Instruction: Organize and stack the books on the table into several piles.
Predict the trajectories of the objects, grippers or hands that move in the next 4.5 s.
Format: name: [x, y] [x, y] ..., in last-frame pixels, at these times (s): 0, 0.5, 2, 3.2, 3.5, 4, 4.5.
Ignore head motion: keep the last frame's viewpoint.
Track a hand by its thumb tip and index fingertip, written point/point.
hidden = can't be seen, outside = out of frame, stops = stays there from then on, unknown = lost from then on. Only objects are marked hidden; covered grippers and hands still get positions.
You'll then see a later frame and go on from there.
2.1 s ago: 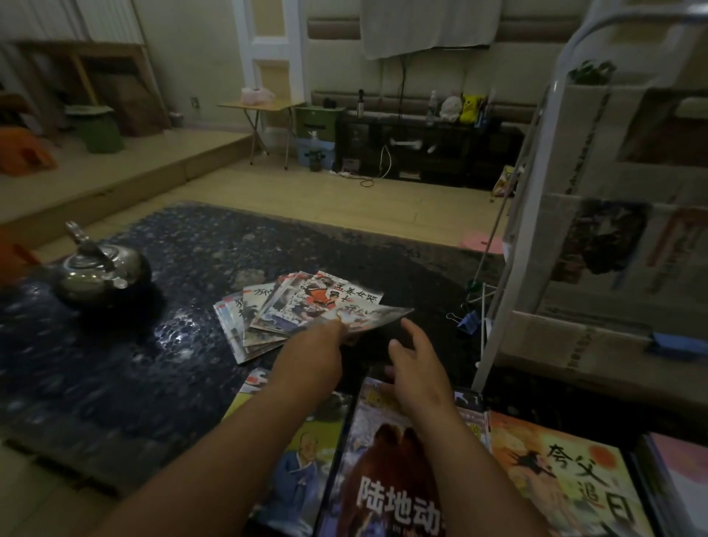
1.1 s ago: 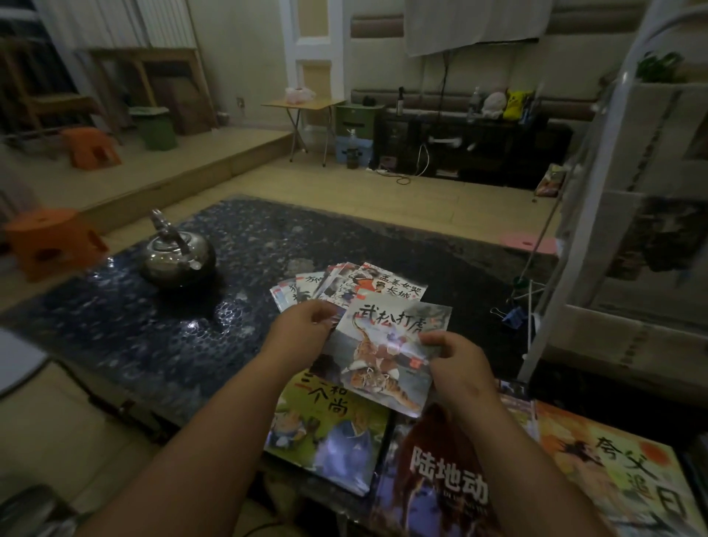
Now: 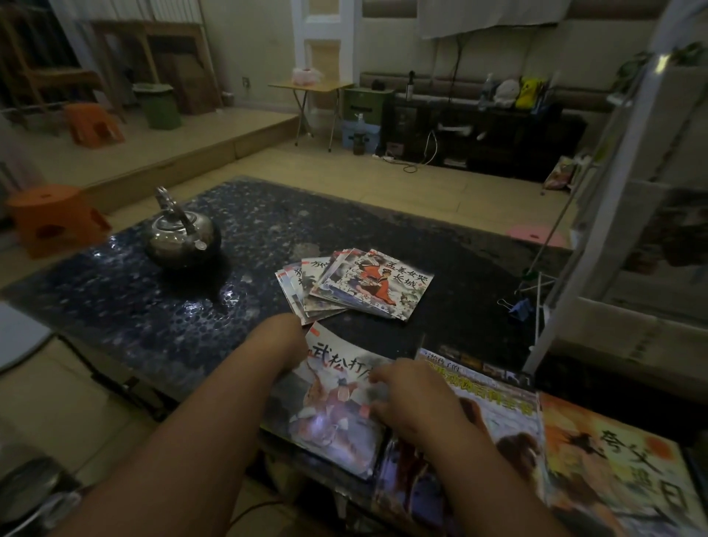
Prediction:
gray tiger picture book (武松打虎): [332, 399] [331, 401] [343, 416] [343, 416] [343, 416] [343, 416] hidden
red-robed woman picture book (孟姜女哭长城): [379, 283] [379, 283] [392, 283] [429, 325] [434, 324] [376, 355] [339, 378]
left hand: [294, 348]/[297, 338] [297, 351]/[300, 337] [407, 316]/[428, 283] [410, 351]/[429, 339] [344, 330]/[376, 317] [333, 331]/[342, 319] [301, 333]/[307, 324]
right hand: [372, 396]/[369, 374] [364, 408]/[375, 385] [458, 337]/[465, 316] [443, 336]/[439, 324] [470, 344]/[470, 320] [428, 365]/[416, 340] [378, 380]/[384, 352]

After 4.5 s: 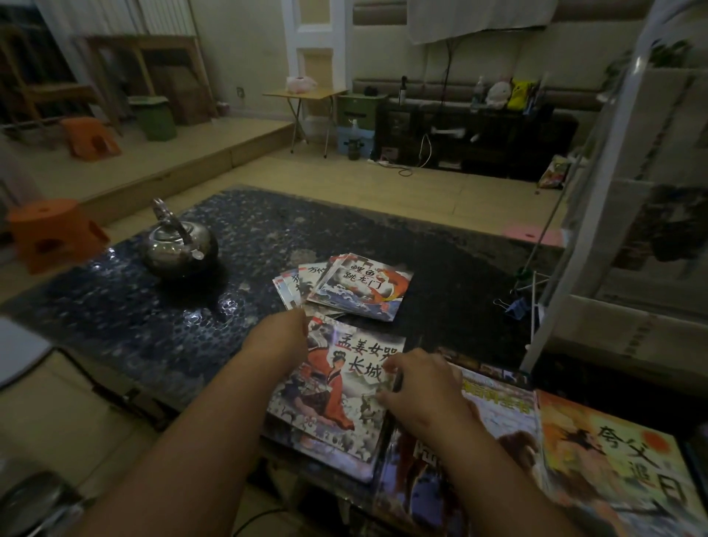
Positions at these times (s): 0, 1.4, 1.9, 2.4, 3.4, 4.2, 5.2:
red-robed woman picture book (孟姜女哭长城): [337, 382] [342, 417] stops
carp picture book (鲤鱼跳龙门): [361, 286] [361, 286] [366, 283] [369, 286] [395, 286] [448, 318] [360, 355]
left hand: [299, 339]/[304, 330] [326, 319]/[323, 308] [397, 327]/[392, 282] [396, 320]/[389, 314] [362, 310]/[376, 283] [370, 333]/[399, 302] [310, 327]/[321, 307]
right hand: [376, 383]/[381, 355] [384, 368]/[388, 351] [427, 341]/[433, 322] [434, 341]/[440, 322] [432, 319]/[452, 284] [488, 328]/[472, 308] [403, 352]/[404, 337]

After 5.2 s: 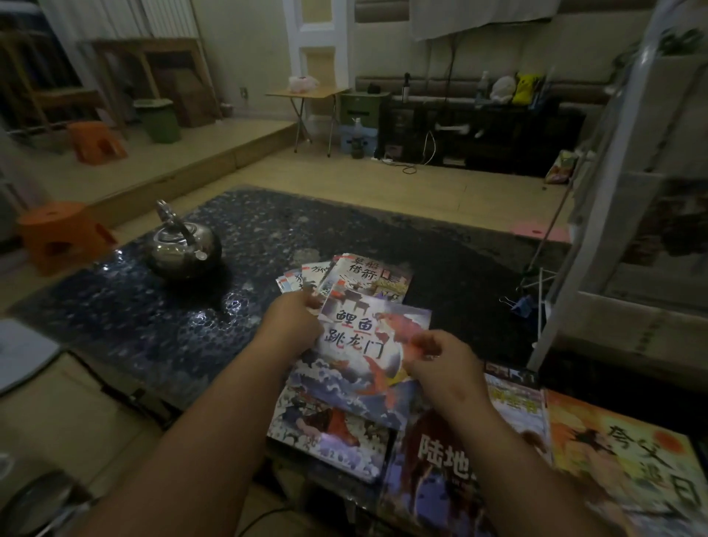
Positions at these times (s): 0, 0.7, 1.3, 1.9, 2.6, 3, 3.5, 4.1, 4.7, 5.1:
carp picture book (鲤鱼跳龙门): [363, 354] [339, 396] [334, 404] [334, 406] [349, 415] stops
boat picture book (草船借箭): [363, 281] [363, 281] [363, 281] [363, 281] [364, 283] [365, 284] [373, 290] [412, 315] [422, 327] [383, 349]
left hand: [313, 326]/[324, 306] [311, 334]/[301, 334] [296, 358]/[296, 351] [303, 359]/[304, 349] [388, 327]/[393, 280] [390, 317]/[393, 302] [376, 309]/[387, 301] [391, 346]/[403, 320] [343, 326]/[363, 272] [342, 318]/[346, 298]
right hand: [407, 352]/[408, 336] [383, 379]/[369, 364] [365, 414]/[372, 382] [371, 400]/[375, 388] [426, 346]/[430, 324] [436, 341]/[441, 322] [437, 341]/[444, 321] [449, 307]/[451, 286] [470, 336]/[455, 315] [435, 349]/[419, 335]

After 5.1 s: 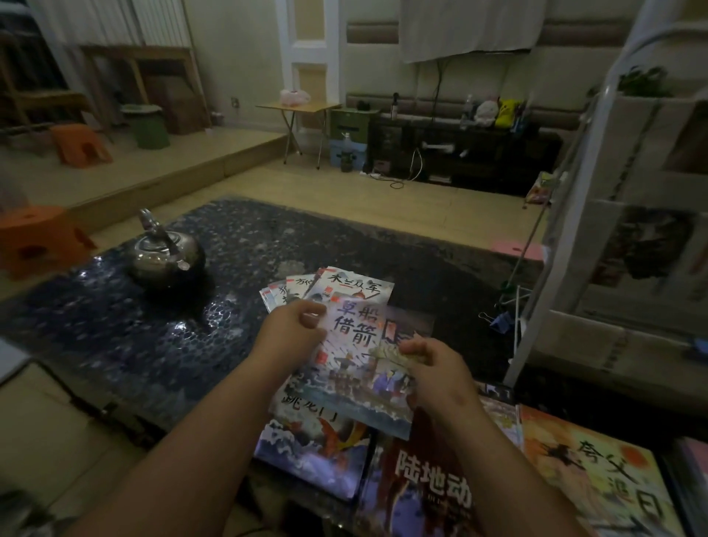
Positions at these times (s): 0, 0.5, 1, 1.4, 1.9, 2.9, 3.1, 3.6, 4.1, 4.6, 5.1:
boat picture book (草船借箭): [363, 363] [322, 401] [315, 420] [314, 419] [314, 420] [335, 439] [335, 439] [335, 439] [335, 439] [335, 439] hidden
Mulan picture book (木兰从军): [350, 290] [350, 290] [350, 290] [350, 290] [350, 290] [350, 295] [355, 304] [384, 311] [397, 348] [337, 389] [316, 410]
left hand: [324, 332]/[328, 312] [279, 352]/[284, 351] [279, 367]/[280, 364] [275, 365]/[276, 360] [279, 365]/[279, 362] [378, 330]/[383, 312] [377, 327]/[383, 321] [371, 331]/[387, 313] [385, 383]/[377, 349] [296, 359]/[300, 345] [276, 374]/[276, 367]
right hand: [414, 364]/[399, 350] [368, 389]/[363, 368] [361, 405]/[356, 383] [353, 418]/[358, 413] [354, 416]/[360, 422] [427, 350]/[425, 339] [425, 353]/[423, 341] [430, 322]/[426, 311] [442, 358]/[439, 337] [392, 375]/[375, 362] [355, 400]/[352, 377]

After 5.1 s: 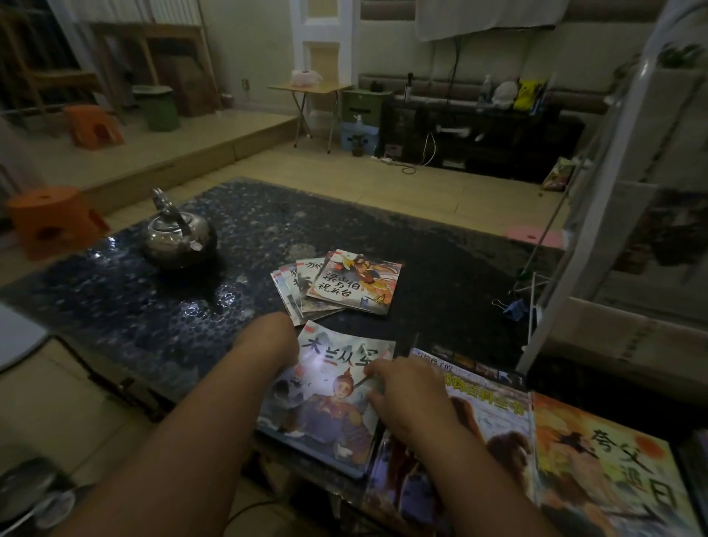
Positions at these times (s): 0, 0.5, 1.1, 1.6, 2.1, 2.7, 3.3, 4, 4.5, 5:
Mulan picture book (木兰从军): [327, 391] [327, 398] [326, 399] [335, 414] [335, 414] [335, 414] [335, 414] [335, 414] [335, 414] hidden
Butterfly Lovers picture book (梁山伯与祝英台): [355, 281] [355, 281] [355, 281] [355, 281] [359, 279] [362, 290] [372, 282] [418, 321] [357, 362] [330, 386]
left hand: [288, 354]/[288, 348] [289, 353]/[285, 347] [286, 347]/[285, 345] [357, 327]/[355, 310] [395, 324]/[389, 287] [376, 313]/[380, 308] [362, 303]/[380, 285] [355, 340]/[386, 333] [321, 318]/[319, 299] [299, 341]/[295, 337]
right hand: [367, 382]/[364, 360] [369, 388]/[364, 369] [361, 396]/[366, 382] [397, 352]/[400, 333] [438, 341]/[448, 319] [438, 341]/[446, 322] [434, 329]/[443, 310] [459, 340]/[454, 322] [406, 360]/[397, 345] [366, 383]/[369, 368]

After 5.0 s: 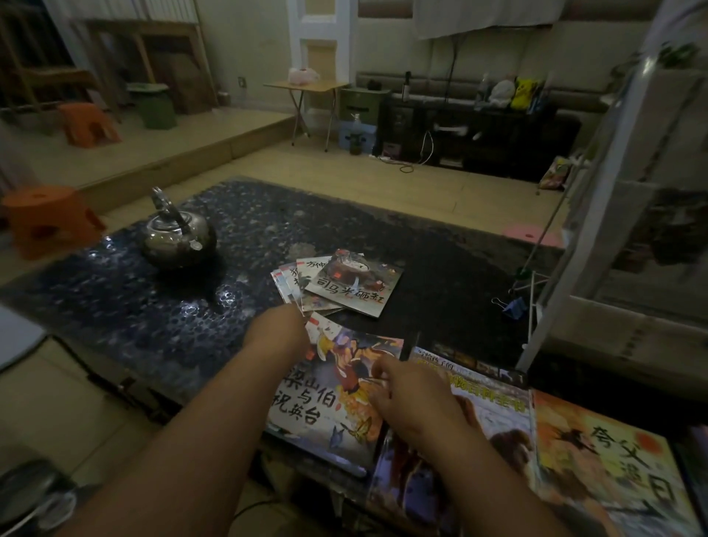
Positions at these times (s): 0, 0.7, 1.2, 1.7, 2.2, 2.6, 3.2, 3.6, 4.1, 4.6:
Butterfly Lovers picture book (梁山伯与祝英台): [332, 385] [329, 398] [329, 399] [344, 412] [344, 412] [344, 412] [344, 412] [344, 412] [344, 412] hidden
dark gray picture book (司马光砸缸): [354, 282] [354, 282] [354, 282] [354, 282] [362, 280] [368, 283] [399, 292] [414, 317] [376, 351] [328, 387]
left hand: [300, 340]/[296, 336] [298, 357]/[293, 348] [309, 346]/[303, 341] [389, 325]/[373, 298] [386, 314]/[375, 281] [375, 309]/[370, 312] [370, 300]/[379, 286] [389, 339]/[402, 331] [333, 321]/[341, 313] [293, 335]/[293, 330]
right hand: [369, 382]/[371, 366] [368, 387]/[373, 375] [373, 383]/[374, 375] [428, 352]/[435, 328] [434, 349]/[441, 324] [428, 347]/[435, 324] [431, 319]/[444, 295] [445, 318]/[429, 318] [432, 360]/[408, 350] [385, 370]/[379, 357]

